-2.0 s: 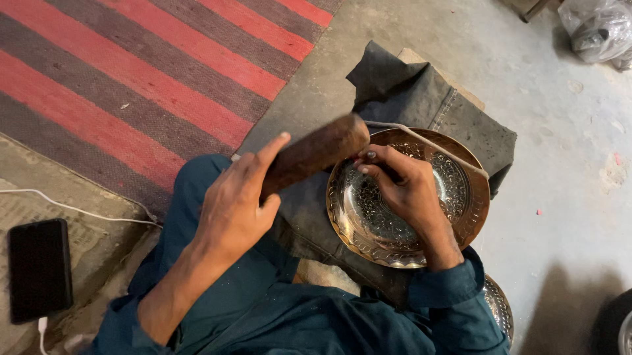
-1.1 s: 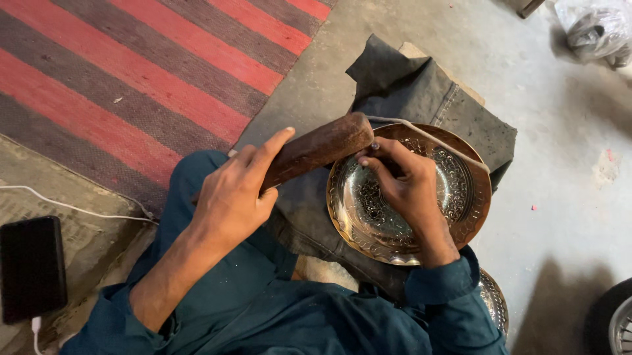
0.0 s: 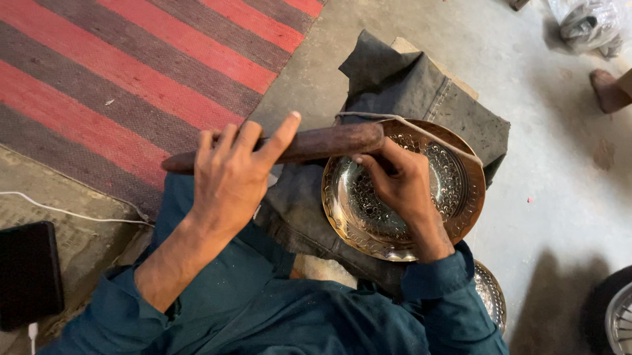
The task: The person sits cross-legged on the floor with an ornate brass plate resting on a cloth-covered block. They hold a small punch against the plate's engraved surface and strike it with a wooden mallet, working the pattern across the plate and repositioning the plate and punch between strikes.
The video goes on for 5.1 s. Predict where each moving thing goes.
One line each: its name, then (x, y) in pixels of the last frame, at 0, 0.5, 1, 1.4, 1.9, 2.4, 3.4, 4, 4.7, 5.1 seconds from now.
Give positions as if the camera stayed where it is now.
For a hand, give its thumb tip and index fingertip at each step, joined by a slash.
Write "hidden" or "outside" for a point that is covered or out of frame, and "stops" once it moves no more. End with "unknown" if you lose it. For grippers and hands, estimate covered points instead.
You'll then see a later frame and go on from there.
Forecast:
dark wooden mallet: (278, 150) (284, 141) (275, 148) (278, 149) (278, 146) (269, 149) (280, 162) (280, 166) (280, 157) (282, 160)
left hand: (264, 155)/(294, 116) (274, 160)/(280, 107) (253, 152)/(287, 115) (260, 152)/(289, 118) (261, 150)/(283, 111) (259, 175)/(268, 122) (275, 190)/(270, 132) (265, 173)/(286, 135) (272, 173)/(272, 126) (274, 174)/(278, 130)

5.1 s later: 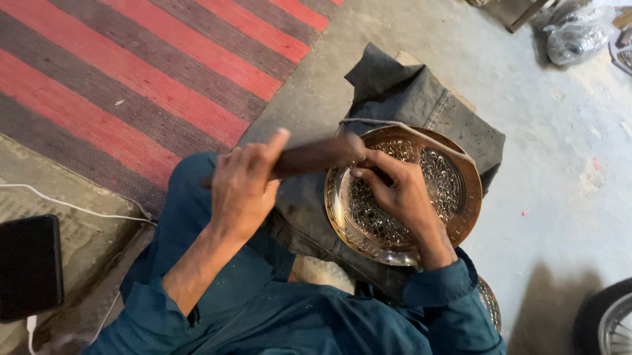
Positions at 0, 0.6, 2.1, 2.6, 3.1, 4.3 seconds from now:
dark wooden mallet: (286, 163) (283, 162) (278, 163) (248, 225) (272, 287) (276, 273)
ornate engraved brass plate: (403, 195) (403, 195) (403, 195) (403, 195) (403, 195) (417, 173)
pale cord: (420, 134) (420, 134) (420, 134) (420, 134) (420, 134) (433, 146)
left hand: (277, 176)/(284, 133) (273, 172)/(289, 133) (262, 168)/(287, 132) (250, 255)/(234, 202) (264, 282)/(263, 242) (374, 118)/(375, 107)
right hand: (358, 173)/(357, 155) (357, 172)/(353, 157) (351, 172)/(347, 157) (389, 173)/(391, 167) (453, 167)/(453, 173) (467, 175)/(448, 193)

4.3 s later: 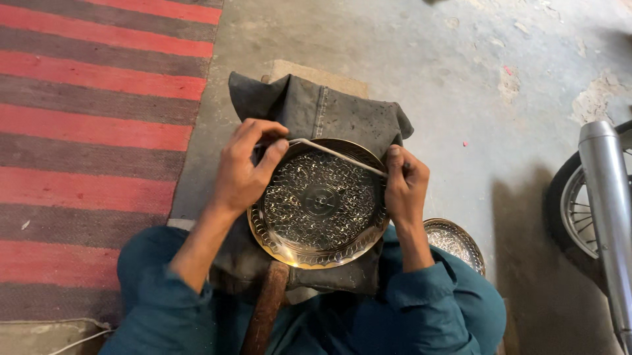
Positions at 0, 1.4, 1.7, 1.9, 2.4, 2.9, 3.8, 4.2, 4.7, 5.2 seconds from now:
dark wooden mallet: (263, 320) (263, 320) (263, 320) (263, 320) (269, 330) (239, 295) (232, 225) (230, 225) (227, 220) (225, 212)
small metal punch: hidden hidden hidden hidden (322, 184) (292, 178) (298, 173) stops
pale cord: (336, 155) (325, 171) stops
right hand: (395, 148)/(388, 169) (389, 175)/(376, 169) (381, 185)/(383, 177) (420, 179)/(416, 169) (321, 198)/(315, 178) (296, 191)/(285, 174) (301, 186)/(290, 171) (301, 187)/(294, 178) (303, 186)/(296, 176) (302, 186)/(293, 172)

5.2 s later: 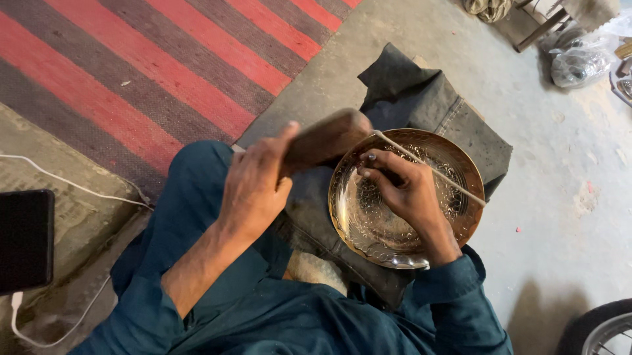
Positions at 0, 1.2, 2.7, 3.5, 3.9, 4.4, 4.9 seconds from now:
dark wooden mallet: (298, 155) (293, 157) (293, 155) (288, 168) (292, 145) (285, 151) (296, 138)
left hand: (283, 170)/(301, 130) (280, 172)/(296, 127) (277, 177)/(294, 130) (278, 195)/(288, 136) (278, 167)/(296, 120) (269, 178)/(287, 122) (281, 167)/(298, 103)

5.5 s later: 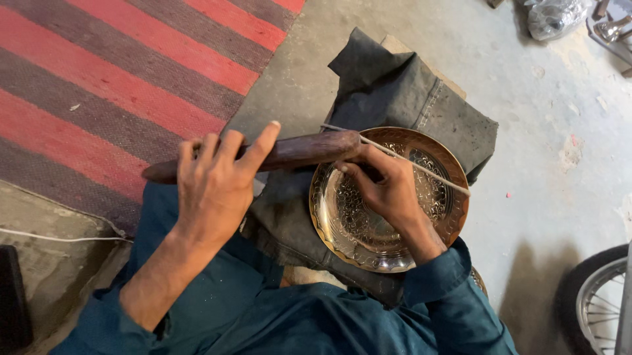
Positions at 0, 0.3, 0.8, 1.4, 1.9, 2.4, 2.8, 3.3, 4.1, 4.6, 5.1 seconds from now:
dark wooden mallet: (259, 158) (266, 146) (263, 159) (264, 159) (270, 151) (247, 158) (207, 316) (283, 290) stops
small metal punch: (349, 153) (348, 152) hidden hidden (344, 154) (352, 150) (463, 178) (453, 184) hidden hidden hidden
ornate engraved brass plate: (389, 199) (389, 199) (389, 199) (389, 199) (389, 199) (389, 199) (389, 199) (389, 199) (371, 197) (357, 207) (353, 221)
pale cord: (403, 159) (403, 159) (403, 159) (403, 159) (403, 159) (403, 159) (403, 159) (403, 159) (385, 146) (381, 156) (384, 180)
left hand: (251, 165)/(271, 120) (254, 167)/(268, 119) (256, 168)/(270, 121) (257, 170)/(272, 122) (254, 168)/(272, 122) (233, 185)/(243, 137) (191, 315)/(200, 285) (258, 219)/(264, 198) (330, 212)/(339, 143) (311, 161)/(309, 131) (323, 149)/(307, 148)
right hand: (341, 167)/(344, 153) (342, 167)/(344, 152) (343, 167)/(343, 152) (341, 167)/(340, 152) (343, 168)/(340, 152) (347, 163)/(344, 148) (448, 184)/(453, 169) (459, 186)/(453, 184) (442, 201)/(426, 203) (392, 185)/(402, 197) (384, 204)/(389, 212)

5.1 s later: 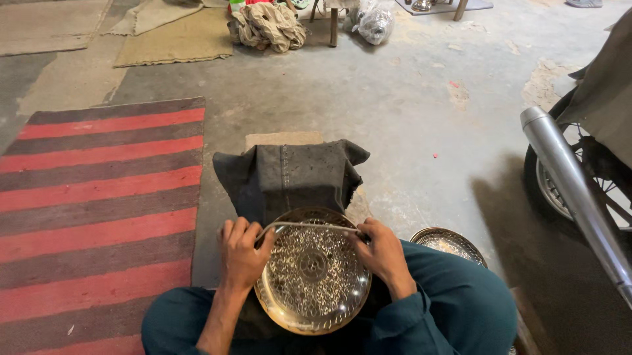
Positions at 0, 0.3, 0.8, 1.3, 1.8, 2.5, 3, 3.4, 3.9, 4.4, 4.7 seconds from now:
ornate engraved brass plate: (312, 268) (299, 247) (304, 244) (302, 240) (305, 237) (309, 238) (312, 246) (308, 243) (304, 244) stops
pale cord: (312, 226) (302, 217) (307, 233) (307, 233) (313, 230) (306, 229) (306, 229) (306, 229) (302, 237) (301, 239) (302, 211)
left hand: (273, 228)/(262, 235) (258, 214)/(252, 217) (253, 219)/(253, 222) (263, 227)/(257, 230) (272, 221)/(267, 225) (252, 245)/(250, 236) (259, 271)/(254, 269) (259, 273)/(255, 265) (252, 266)/(243, 251) (245, 256)/(242, 251) (260, 219)/(255, 211)
right hand: (346, 233)/(356, 235) (347, 217)/(354, 224) (364, 238)/(366, 239) (312, 127)/(302, 124) (292, 140)/(292, 137) (334, 138)/(329, 144) (386, 245)/(378, 238) (379, 236)/(369, 233) (366, 246)/(363, 242) (367, 230)/(365, 231) (359, 203)/(356, 208)

